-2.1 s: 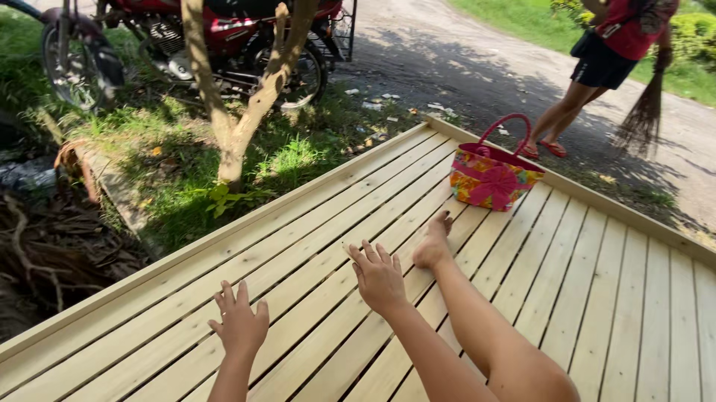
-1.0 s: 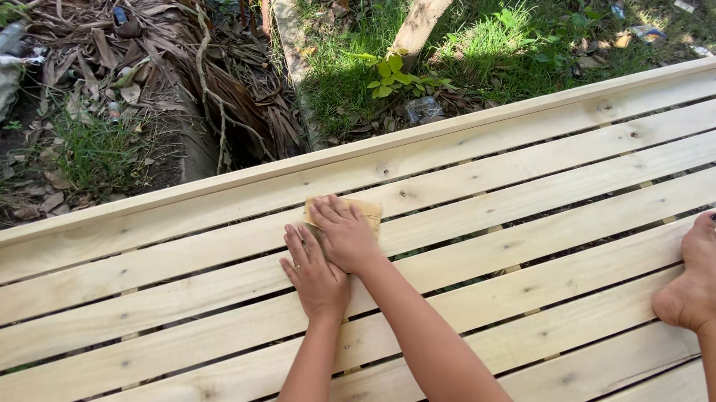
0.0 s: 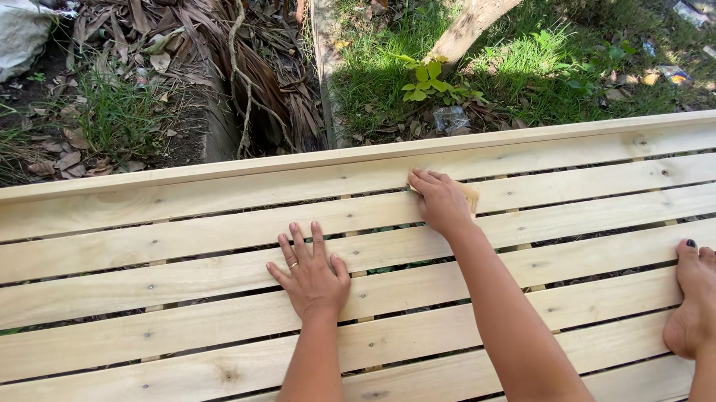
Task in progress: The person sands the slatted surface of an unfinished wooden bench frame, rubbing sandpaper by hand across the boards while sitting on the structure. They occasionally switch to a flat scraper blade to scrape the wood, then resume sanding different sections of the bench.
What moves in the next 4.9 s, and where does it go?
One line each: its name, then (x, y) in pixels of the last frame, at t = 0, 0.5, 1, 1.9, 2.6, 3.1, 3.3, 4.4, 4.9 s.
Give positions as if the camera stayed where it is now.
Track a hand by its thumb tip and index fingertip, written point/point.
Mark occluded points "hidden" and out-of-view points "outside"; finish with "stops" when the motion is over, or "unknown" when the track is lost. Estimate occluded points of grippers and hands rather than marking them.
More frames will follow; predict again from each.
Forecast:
folded tan and black sandpaper: (450, 194) (457, 180) (452, 189) (441, 195) (452, 192) (450, 201) (451, 201) (440, 211) (438, 209)
right hand: (418, 191)/(408, 173) (428, 186)/(411, 188) (420, 194)/(405, 190) (416, 199)/(398, 193) (423, 194)/(407, 191) (421, 200)/(405, 196) (422, 201)/(406, 193) (408, 204)/(396, 192) (404, 204)/(395, 197)

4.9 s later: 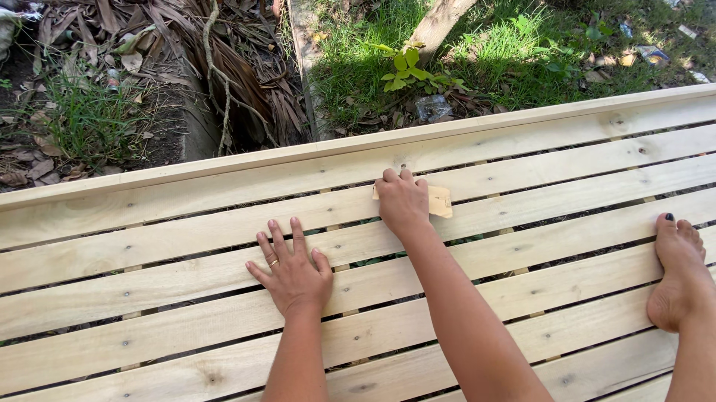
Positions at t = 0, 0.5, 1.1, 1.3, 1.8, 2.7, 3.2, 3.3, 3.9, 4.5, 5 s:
folded tan and black sandpaper: (423, 199) (422, 195) (426, 196) (433, 190) (440, 198) (368, 209) (518, 171) (495, 172) (528, 170) (468, 177) (529, 161)
right hand: (389, 195)/(380, 189) (389, 196)/(381, 192) (397, 195)/(382, 183) (405, 194)/(388, 186) (398, 205)/(405, 177) (346, 241)/(338, 214) (480, 171)/(489, 151) (470, 176)/(475, 156) (497, 165)/(502, 152) (436, 181)/(441, 159) (493, 154)/(504, 139)

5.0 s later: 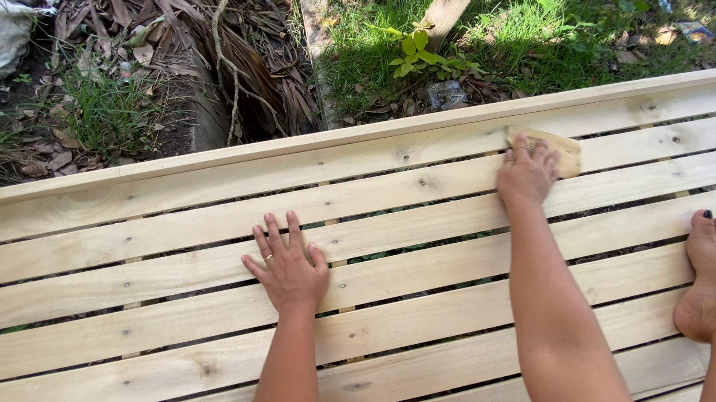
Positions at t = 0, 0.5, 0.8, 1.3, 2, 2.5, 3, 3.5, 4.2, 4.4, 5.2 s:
folded tan and black sandpaper: (546, 152) (427, 140) (504, 151) (383, 153) (400, 165) (348, 205) (493, 206) (414, 245) (530, 268) (461, 289) (306, 242)
left hand: (310, 250)/(288, 214) (315, 248)/(284, 216) (320, 247)/(287, 216) (323, 246)/(289, 216) (320, 245)/(285, 217) (311, 238)/(284, 215) (310, 237)/(281, 212) (336, 228)/(294, 213) (592, 233)/(551, 226) (530, 276)/(497, 244) (305, 247)/(297, 247)
right hand: (506, 143)/(519, 127) (404, 171)/(399, 148) (468, 156)/(475, 133) (368, 178)/(361, 156) (396, 201)/(386, 174) (342, 243)/(335, 219) (466, 224)/(477, 200) (413, 250)/(415, 255) (614, 224)/(582, 216) (522, 234)/(496, 231) (357, 246)/(361, 222)

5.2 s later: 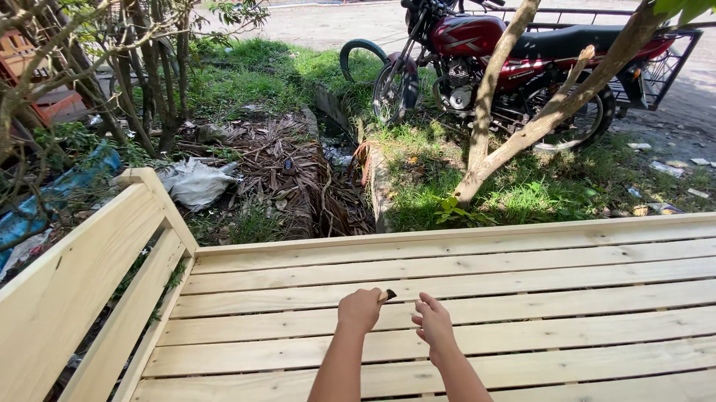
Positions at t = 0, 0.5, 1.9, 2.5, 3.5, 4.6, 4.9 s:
folded tan and black sandpaper: (385, 295) (279, 299) (394, 308) (343, 282) (301, 320) (396, 333) (344, 335)
left hand: (385, 296)/(378, 299) (273, 305)/(278, 285) (415, 320)/(416, 306) (331, 278)/(341, 276) (324, 333)/(317, 315) (424, 355)/(418, 337) (367, 353)/(362, 335)
right hand: (417, 300)/(419, 292) (429, 329)/(443, 306) (438, 338)/(449, 316) (434, 338)/(446, 314) (434, 338)/(446, 315) (449, 333)/(459, 312) (447, 328)/(457, 310)

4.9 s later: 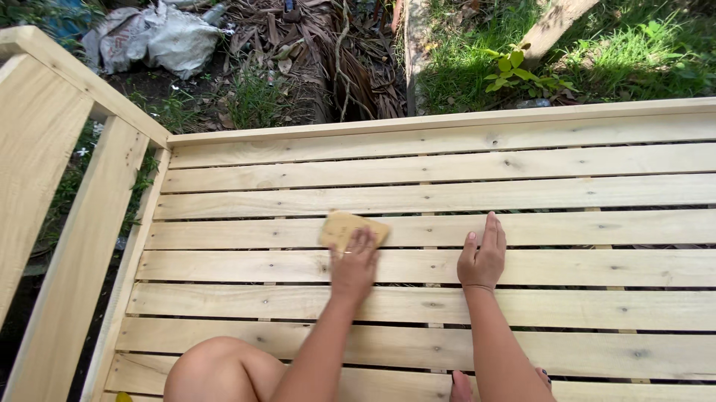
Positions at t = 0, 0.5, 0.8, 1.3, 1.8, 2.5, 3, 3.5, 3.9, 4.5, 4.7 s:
folded tan and black sandpaper: (352, 231) (405, 265) (338, 248) (389, 218) (244, 224) (394, 200) (315, 221) (312, 201) (296, 210) (428, 194) (362, 194)
left hand: (377, 251)/(374, 231) (438, 287)/(432, 265) (361, 269)/(360, 247) (417, 237)/(415, 218) (271, 226)/(265, 209) (415, 220)/(414, 203) (341, 236)/(337, 216) (336, 215)/(334, 197) (325, 222)/(320, 202) (453, 220)/(450, 201) (384, 213)/(382, 194)
right hand: (473, 233)/(490, 212) (472, 228)/(483, 209) (479, 230)/(485, 213) (458, 230)/(475, 211) (458, 233)/(471, 216) (459, 234)/(471, 215) (450, 235)/(459, 222) (452, 236)/(457, 224) (448, 235)/(457, 222) (452, 233)/(468, 218) (452, 232)/(468, 216)

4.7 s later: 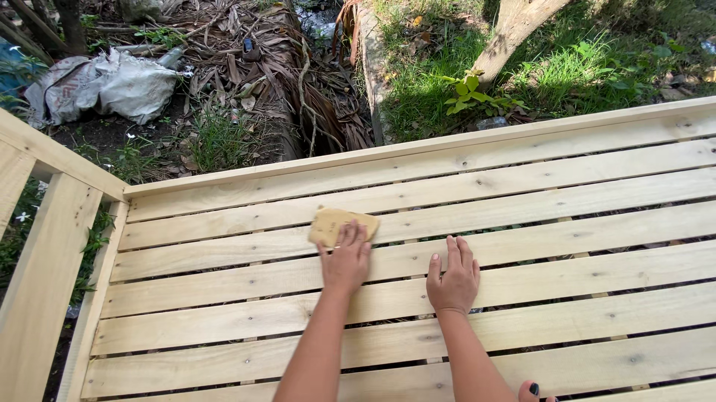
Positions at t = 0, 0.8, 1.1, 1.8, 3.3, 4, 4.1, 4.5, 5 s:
folded tan and black sandpaper: (341, 227) (407, 228) (295, 251) (413, 235) (230, 268) (274, 245) (226, 264) (385, 234) (246, 252)
left hand: (367, 244)/(362, 225) (434, 252)/(430, 227) (319, 267)/(314, 247) (438, 258)/(436, 240) (260, 266)/(251, 249) (300, 259)/(294, 238) (253, 271)/(248, 249) (412, 259)/(409, 236) (273, 261)/(267, 239)
right hand: (437, 256)/(450, 238) (432, 261)/(450, 236) (429, 262)/(447, 237) (442, 261)/(455, 238) (440, 258)/(461, 234) (435, 259)/(454, 236) (435, 259)/(454, 235) (444, 258)/(462, 235) (447, 258)/(466, 235)

